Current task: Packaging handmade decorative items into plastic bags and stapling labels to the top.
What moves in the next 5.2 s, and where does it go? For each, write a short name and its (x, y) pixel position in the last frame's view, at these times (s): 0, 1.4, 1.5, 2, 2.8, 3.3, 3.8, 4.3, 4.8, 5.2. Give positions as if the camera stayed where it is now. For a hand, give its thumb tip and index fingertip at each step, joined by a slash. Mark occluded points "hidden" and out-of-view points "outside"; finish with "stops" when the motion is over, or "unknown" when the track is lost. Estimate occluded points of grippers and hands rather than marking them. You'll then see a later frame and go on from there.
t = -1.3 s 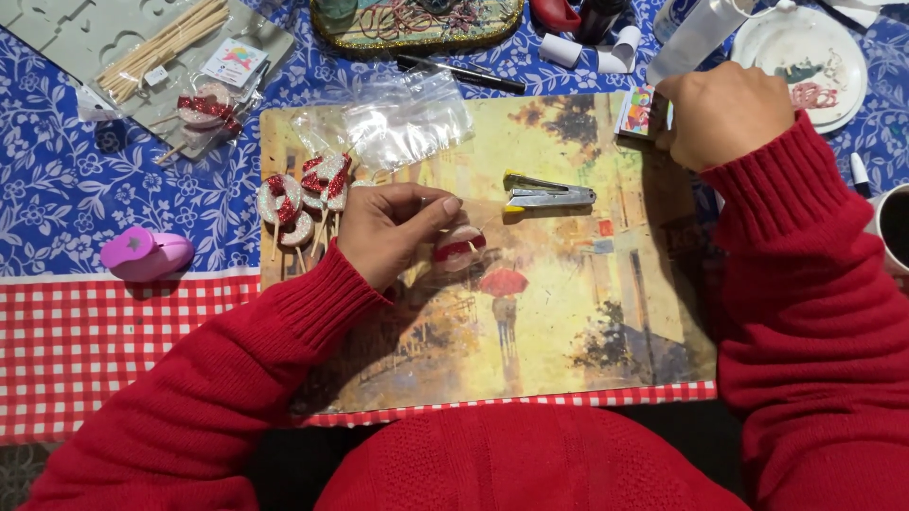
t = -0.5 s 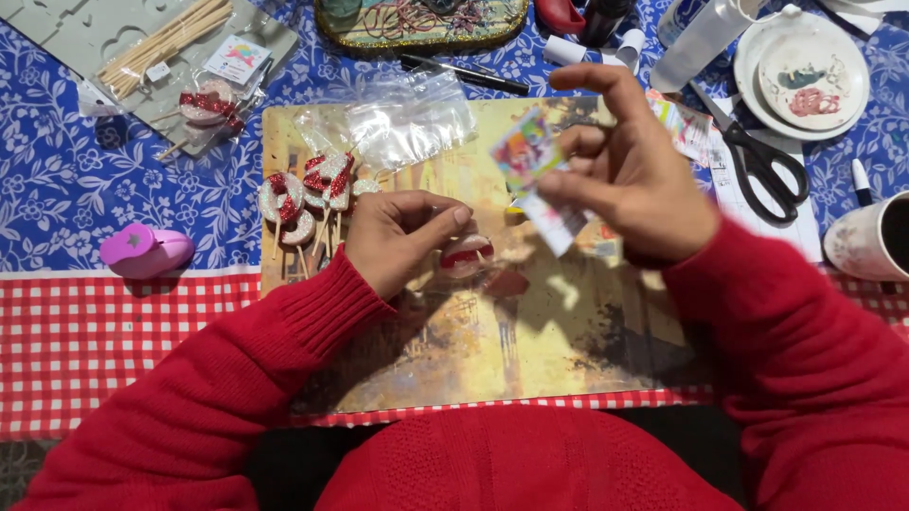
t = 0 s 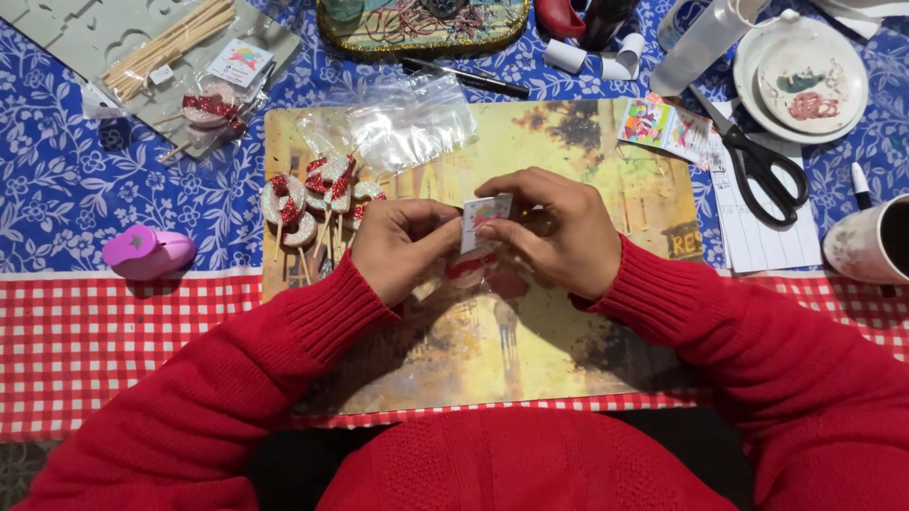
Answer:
bagged red and white glitter number candle: (470, 265) (480, 274) (478, 275) (480, 279) (472, 277) (456, 272) (452, 285) (449, 287) (460, 288) hidden
colorful folded paper label: (486, 223) (497, 220) (496, 221) (493, 225) (492, 225) (483, 221) (491, 233) (487, 242) (496, 242) (506, 251)
small yellow and silver stapler: hidden hidden hidden hidden hidden (547, 204) (560, 175) (539, 239) (524, 256) (523, 269)
left hand: (461, 226)/(469, 220) (462, 221)/(459, 229) (462, 220)/(459, 228) (461, 220)/(456, 232) (470, 243)/(471, 236) (462, 236)/(461, 226) (463, 243)/(467, 235) (464, 248)/(463, 246) (472, 258)/(473, 245) (486, 257)/(482, 244)
right hand: (488, 230)/(484, 193) (496, 222)/(498, 204) (495, 224)/(497, 206) (492, 227)/(494, 209) (520, 202)/(512, 194) (547, 237)/(547, 161) (580, 202)/(567, 182) (533, 264)/(525, 222) (514, 303)/(510, 253) (513, 312)/(500, 265)

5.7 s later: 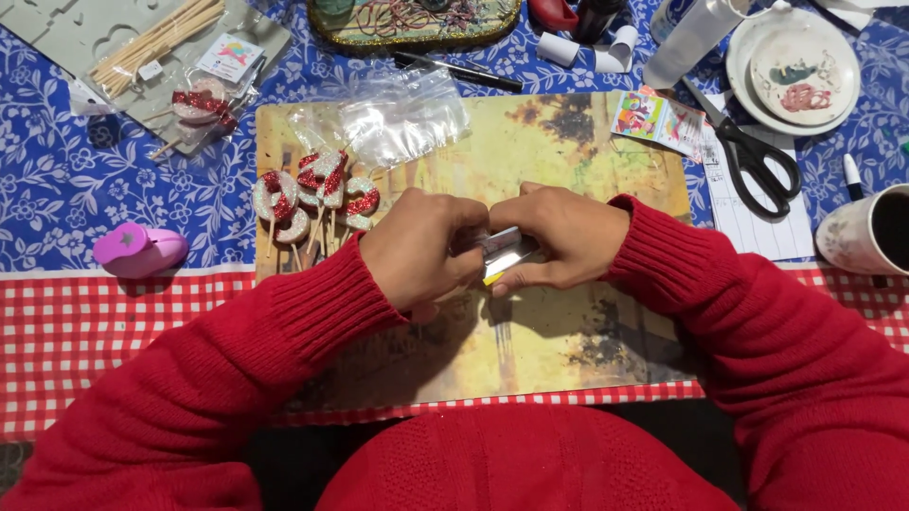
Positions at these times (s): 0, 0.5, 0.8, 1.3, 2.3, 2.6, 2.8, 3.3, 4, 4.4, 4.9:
bagged red and white glitter number candle: hidden hidden hidden hidden (476, 263) (472, 256) (472, 267) (460, 269) (443, 271) (445, 267) (462, 273)
small yellow and silver stapler: (514, 260) (513, 260) (512, 262) (509, 262) (539, 229) (541, 224) (538, 225) (529, 209) (536, 190) (536, 220) (521, 237)
left hand: (478, 256)/(479, 242) (475, 254)/(475, 245) (477, 254)/(476, 244) (471, 251)/(468, 246) (473, 242)/(468, 231) (471, 237)/(466, 224) (474, 254)/(478, 233) (482, 245)/(507, 215) (473, 239)/(463, 218) (468, 234)/(459, 221) (480, 241)/(475, 230)
right hand: (502, 298)/(493, 248) (501, 292)/(490, 250) (495, 289)/(479, 257) (496, 302)/(503, 253) (528, 267)/(525, 219) (525, 262)/(521, 202) (533, 255)/(525, 209) (530, 218)/(528, 204) (546, 195)/(515, 171) (534, 249)/(518, 205) (518, 264)/(502, 212)

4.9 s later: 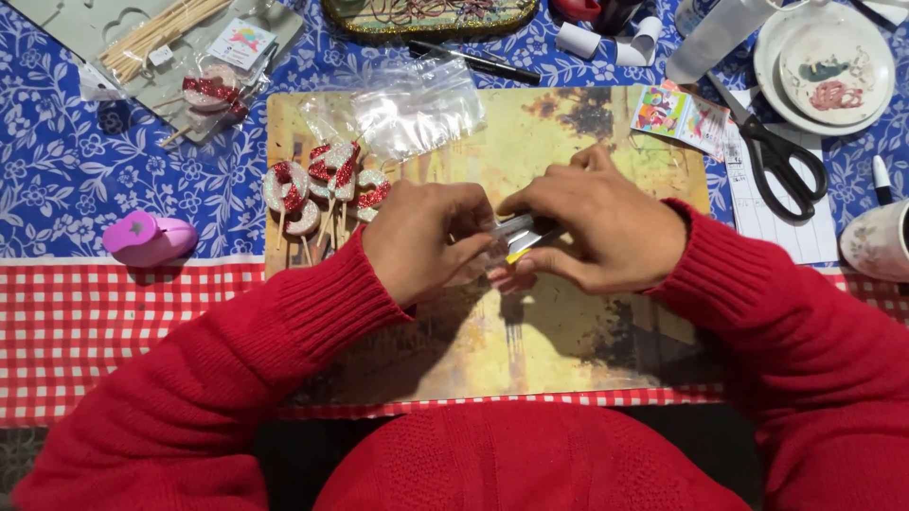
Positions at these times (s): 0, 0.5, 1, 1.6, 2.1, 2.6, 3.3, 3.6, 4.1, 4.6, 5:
bagged red and white glitter number candle: (469, 274) (470, 289) (471, 306) hidden hidden (443, 276) (166, 44) (176, 50) (160, 70) stops
colorful folded paper label: (497, 244) (512, 245) (512, 253) (500, 251) (494, 243) (499, 248) outside (203, 8) (193, 29) stops
small yellow and silver stapler: (528, 238) (529, 258) (523, 262) (507, 261) (517, 237) (547, 205) (540, 176) (541, 163) (543, 168) (552, 179) (559, 188)
stack of clear plastic bags: (418, 109) (418, 109) (418, 109) (418, 109) (418, 109) (418, 109) (418, 109) (418, 109) (418, 109) (399, 112) (408, 110)
left hand: (486, 242)/(482, 231) (490, 249)/(493, 234) (491, 252)/(491, 240) (505, 289)/(485, 233) (490, 272)/(502, 209) (462, 242)/(470, 217) outside (181, 10)/outside (366, 131)/(329, 120) (358, 105)/(351, 102) (414, 142)/(383, 60)
right hand: (526, 266)/(510, 213) (520, 291)/(503, 232) (517, 285)/(520, 246) (507, 277)/(505, 240) (517, 257)/(503, 220) (544, 213)/(524, 188) (533, 201)/(529, 169) (538, 190)/(531, 154) (537, 172)/(532, 146) (395, 94)/(408, 14) (450, 108)/(447, 63)

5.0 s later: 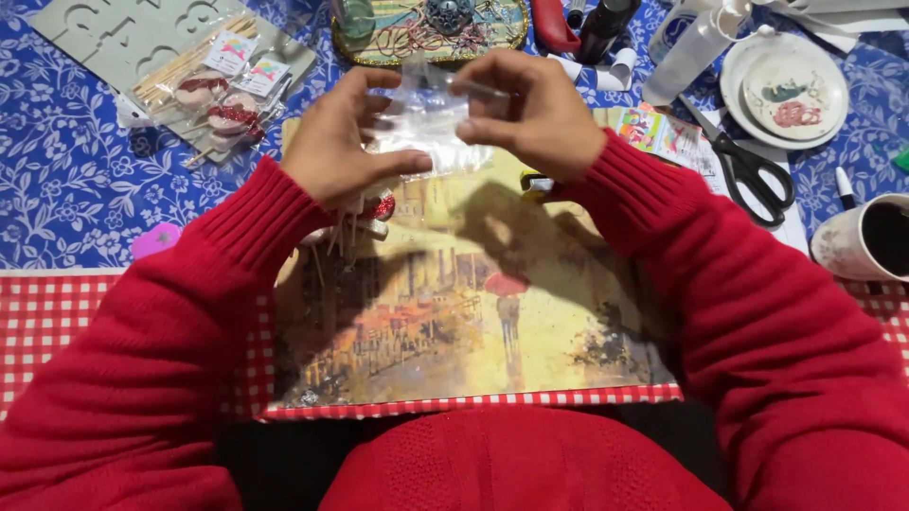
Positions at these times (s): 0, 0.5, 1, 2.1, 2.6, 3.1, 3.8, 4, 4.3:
stack of clear plastic bags: (423, 131) (442, 153) stops
single clear plastic bag: (447, 106) (502, 169) (505, 180) (502, 312) (503, 342) (510, 325) (521, 297) (508, 300) (504, 311)
red and white glitter number candle on stick: (362, 184) (362, 184) (362, 184) (362, 184) (362, 184) (355, 197) (506, 153) (559, 197) (538, 231)
left hand: (426, 161)/(398, 86) (455, 198)/(452, 186) (457, 216)/(458, 214) (507, 312)/(504, 290) (507, 346)/(500, 330) (516, 352)/(493, 326) (498, 324)/(482, 297) (491, 315)/(471, 291) (493, 314)/(470, 287)
right hand: (460, 129)/(458, 89) (541, 161)/(542, 127) (544, 158)/(545, 135) (526, 292)/(519, 285) (391, 171)/(397, 169) (351, 181)/(382, 164) (515, 135)/(534, 111) (564, 177)/(592, 152) (530, 217)/(547, 189)

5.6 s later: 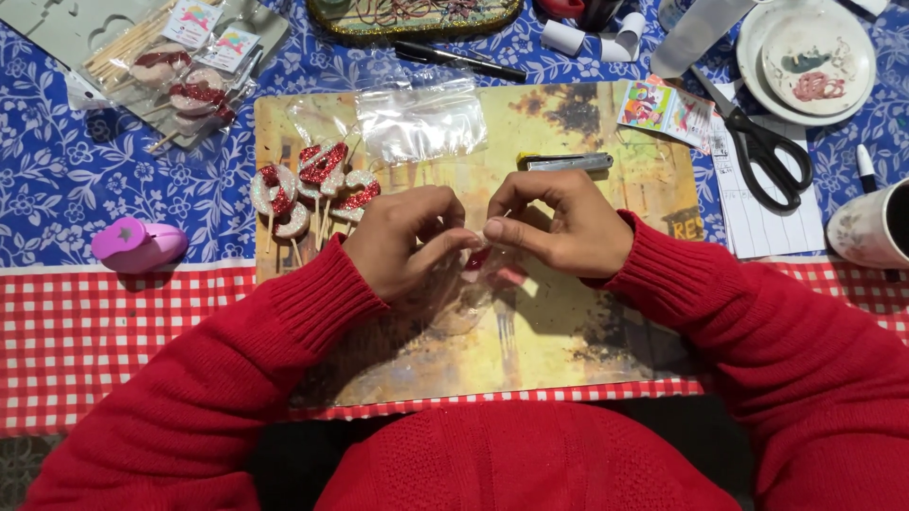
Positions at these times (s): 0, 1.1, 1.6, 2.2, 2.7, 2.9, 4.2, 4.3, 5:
single clear plastic bag: (473, 280) (481, 228) (472, 207) (460, 225) (483, 251) (471, 259) (465, 215) (466, 217) (462, 247)
red and white glitter number candle on stick: (476, 261) (500, 204) (493, 185) (458, 227) (483, 247) (467, 256) (463, 216) (463, 216) (456, 244)
left hand: (473, 241)/(452, 228) (466, 249)/(465, 212) (459, 226)/(454, 194) (473, 260)/(472, 231) (477, 250)/(487, 217) (463, 228)/(472, 209) (449, 202)/(430, 198) (447, 202)/(431, 197) (451, 208)/(456, 202)
right hand: (491, 230)/(496, 224) (510, 179)/(529, 171) (505, 188)/(523, 168) (508, 206)/(497, 197) (510, 213)/(511, 172) (504, 216)/(510, 173) (507, 195)/(504, 189) (505, 199)/(504, 194) (495, 210)/(490, 207)

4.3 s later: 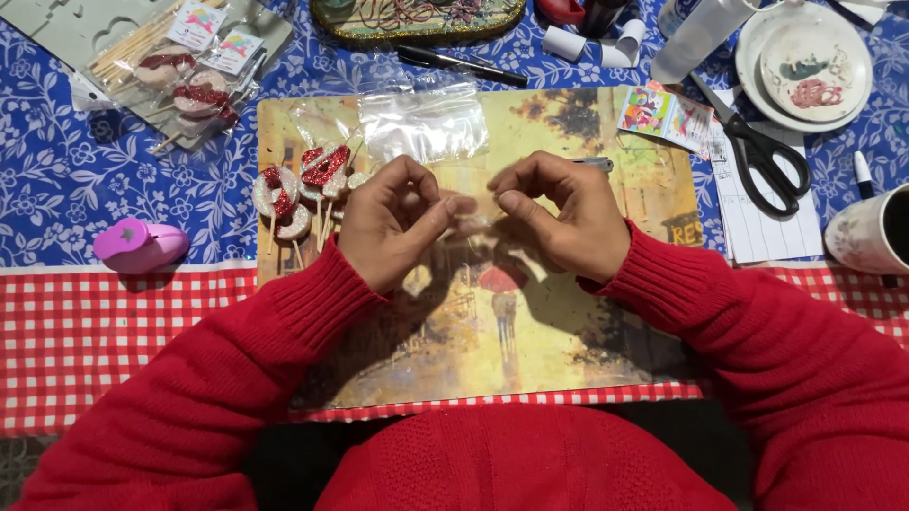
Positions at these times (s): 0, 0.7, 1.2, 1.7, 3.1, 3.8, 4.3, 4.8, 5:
single clear plastic bag: (467, 219) (463, 248) (459, 254) (459, 259) (469, 264) (465, 272) (472, 271) stops
red and white glitter number candle on stick: (464, 217) (457, 245) (455, 251) (455, 256) (469, 262) (464, 269) (472, 269) stops
colorful folded paper label: (663, 115) (663, 115) (663, 115) (642, 109) (507, 202) (477, 235) (492, 224) stops
left hand: (448, 204)/(433, 199) (452, 210)/(457, 204) (448, 205)/(453, 206) (450, 208)/(455, 207) (465, 221)/(472, 219) (461, 219)/(469, 217) (456, 214)/(461, 214) (458, 214)/(462, 228) (458, 216)/(458, 235)
right hand: (506, 201)/(505, 196) (495, 211)/(491, 208) (529, 178)/(532, 168) (652, 126)/(659, 87) (512, 192)/(503, 168) (491, 232)/(489, 201) (504, 219)/(490, 198) (494, 224)/(481, 202) (496, 228)/(485, 194)

